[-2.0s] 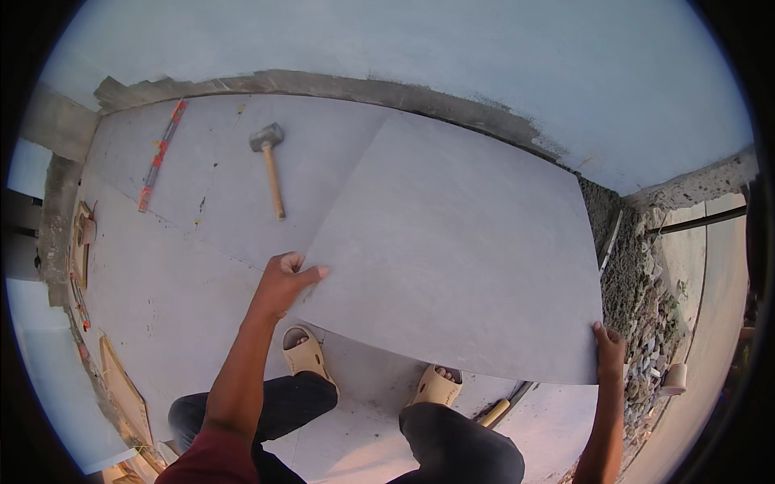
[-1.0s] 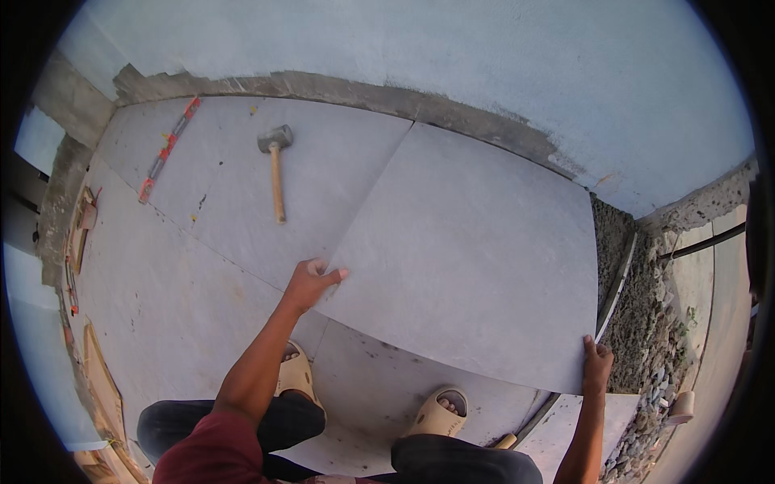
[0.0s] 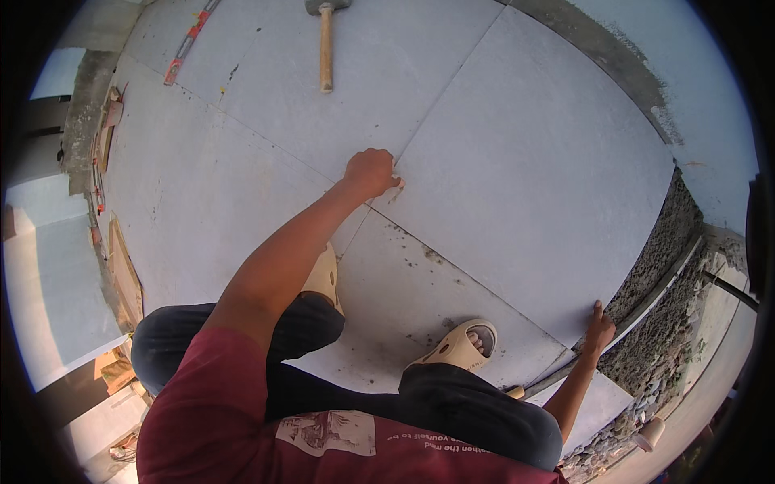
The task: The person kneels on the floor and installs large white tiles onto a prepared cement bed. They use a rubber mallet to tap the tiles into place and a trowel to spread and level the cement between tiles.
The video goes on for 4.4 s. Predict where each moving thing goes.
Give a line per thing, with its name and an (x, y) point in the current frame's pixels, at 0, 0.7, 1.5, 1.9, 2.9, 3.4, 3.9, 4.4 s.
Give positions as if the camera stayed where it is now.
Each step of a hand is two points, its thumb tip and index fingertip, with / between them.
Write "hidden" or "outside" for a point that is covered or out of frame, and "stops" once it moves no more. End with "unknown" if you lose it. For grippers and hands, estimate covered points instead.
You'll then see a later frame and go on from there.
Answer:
large light grey floor tile: (539, 179) (527, 177) (532, 165) stops
rubber mallet with wooden handle: (326, 30) (326, 30) (326, 30) (326, 30) (310, 41) (323, 19) (313, 31) (491, 57)
left hand: (401, 184)/(382, 177) (389, 188)/(369, 176) (437, 181)/(435, 120) (439, 188)/(434, 120) (321, 111)/(302, 93) (332, 84)/(309, 76) (333, 77)/(318, 79) (514, 151)/(503, 153)
right hand: (599, 302)/(595, 324) (579, 243)/(606, 235) (544, 244)/(574, 236) (590, 221)/(633, 219) (534, 410)/(534, 408) (476, 376)/(471, 380) (573, 305)/(580, 302) (550, 140)/(526, 154)

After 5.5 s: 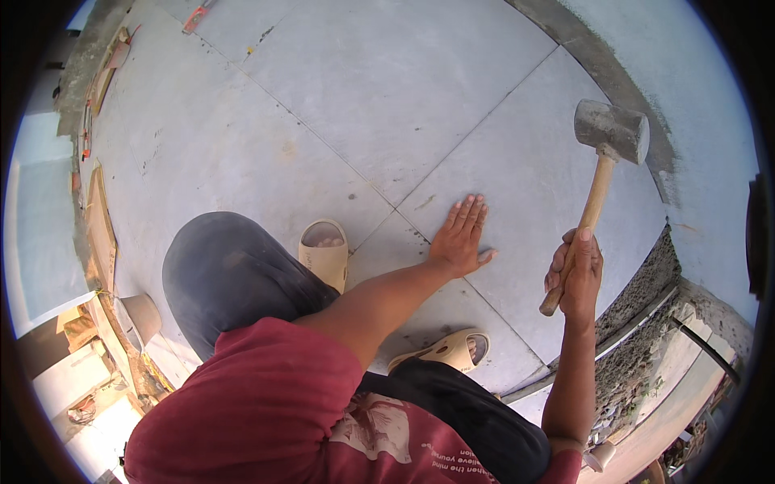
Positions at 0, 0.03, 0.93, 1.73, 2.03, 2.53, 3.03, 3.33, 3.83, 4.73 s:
rubber mallet with wooden handle: (598, 181) (601, 179) (655, 130) (654, 144) (686, 168) (625, 260) (723, 252) (697, 253) (644, 229) (714, 314)
left hand: (494, 249)/(481, 205) (494, 249)/(481, 205) (512, 215)/(526, 152) unknown
right hand: (583, 227)/(562, 244) (582, 225)/(561, 240) (625, 174)/(612, 186) (620, 196)/(604, 212) (655, 226)/(626, 242) (586, 304)/(565, 312) (661, 278)/(638, 270) (642, 263)/(628, 260) (614, 258)/(601, 274) (654, 293)/(634, 289)

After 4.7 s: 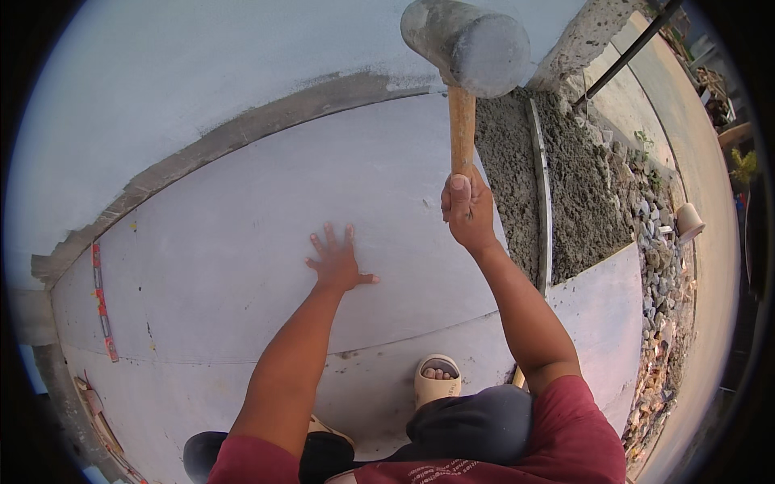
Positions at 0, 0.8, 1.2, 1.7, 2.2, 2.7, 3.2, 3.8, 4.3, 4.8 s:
rubber mallet with wooden handle: (463, 109) (483, 125) (456, 250) (444, 235) (405, 131) (318, 135) (358, 116) (416, 247) (418, 118) (421, 150)
right hand: (454, 176)/(451, 194) (498, 190)/(493, 220) (477, 301)/(491, 313) (461, 302)/(467, 321) (438, 210)/(436, 240) (361, 205)/(381, 227) (398, 216)/(404, 236) (419, 295)/(432, 305) (398, 200)/(396, 208) (428, 207)/(438, 218)

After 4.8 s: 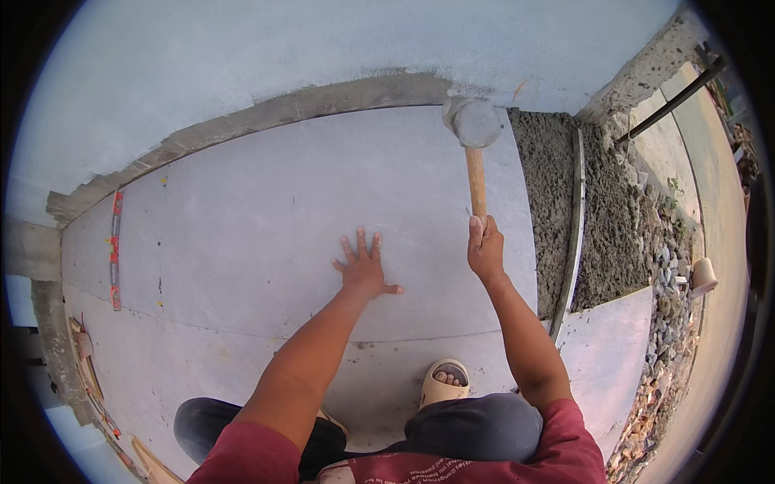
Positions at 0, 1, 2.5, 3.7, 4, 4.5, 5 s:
rubber mallet with wooden handle: (475, 161) (455, 193) (439, 196) (506, 261) (583, 205) (566, 186) (532, 307)
right hand: (472, 217)/(477, 229) (474, 245)/(477, 258) (443, 250)/(451, 264) (494, 310)/(489, 321) (535, 262)/(519, 275) (513, 230)/(497, 245) (478, 320)/(472, 323)

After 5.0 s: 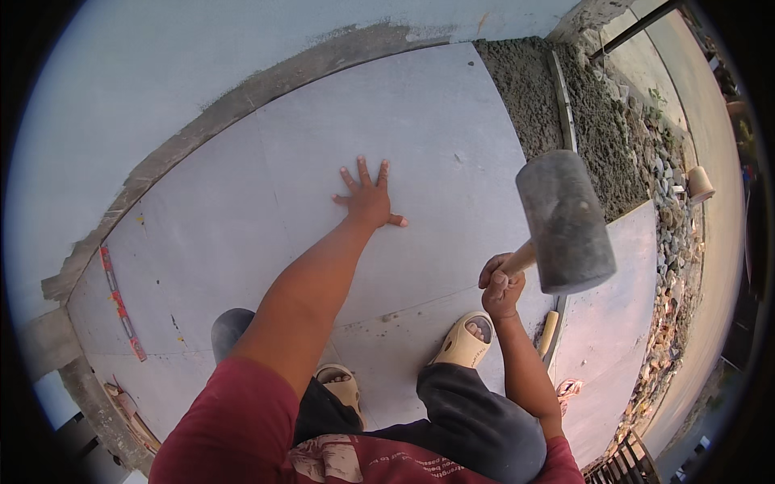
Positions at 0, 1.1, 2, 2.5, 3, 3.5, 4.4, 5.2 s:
rubber mallet with wooden handle: (542, 242) (469, 204) (408, 171) (474, 151) (587, 188) (596, 230) (423, 43) (356, 117)
left hand: (406, 226)/(383, 163) (343, 269)/(325, 207) (341, 272)/(320, 204) unknown
right hand: (494, 267)/(487, 269) (486, 275)/(486, 297) (439, 238)/(452, 253) (482, 238)/(475, 258) (559, 267)/(537, 276) (565, 288)/(538, 295) (451, 138)/(453, 166) (388, 161)/(408, 183)

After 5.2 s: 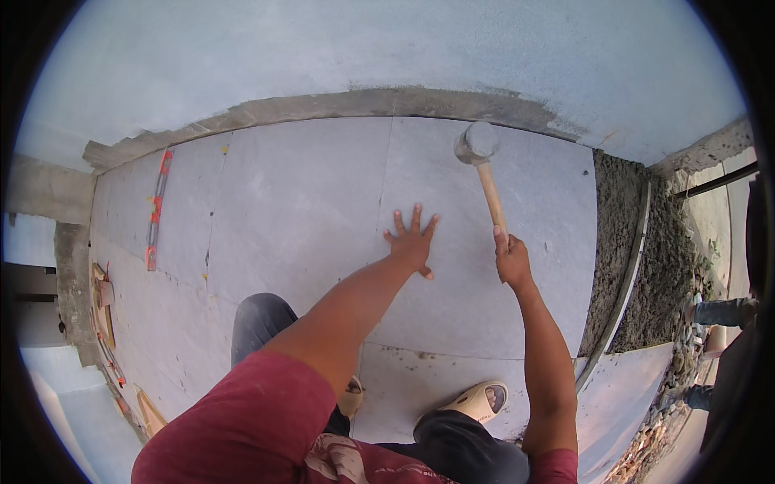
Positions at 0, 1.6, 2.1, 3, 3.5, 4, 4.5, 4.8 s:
rubber mallet with wooden handle: (486, 177) (501, 188) (504, 153) (574, 243) (617, 267) (514, 281) (545, 334) (539, 286)
right hand: (496, 228)/(500, 252) (512, 273)/(507, 290) (506, 237)/(500, 259) (547, 318)/(534, 336) (577, 337)/(558, 348) (508, 344)/(502, 354) (528, 385)/(518, 380) (521, 345)/(518, 357)

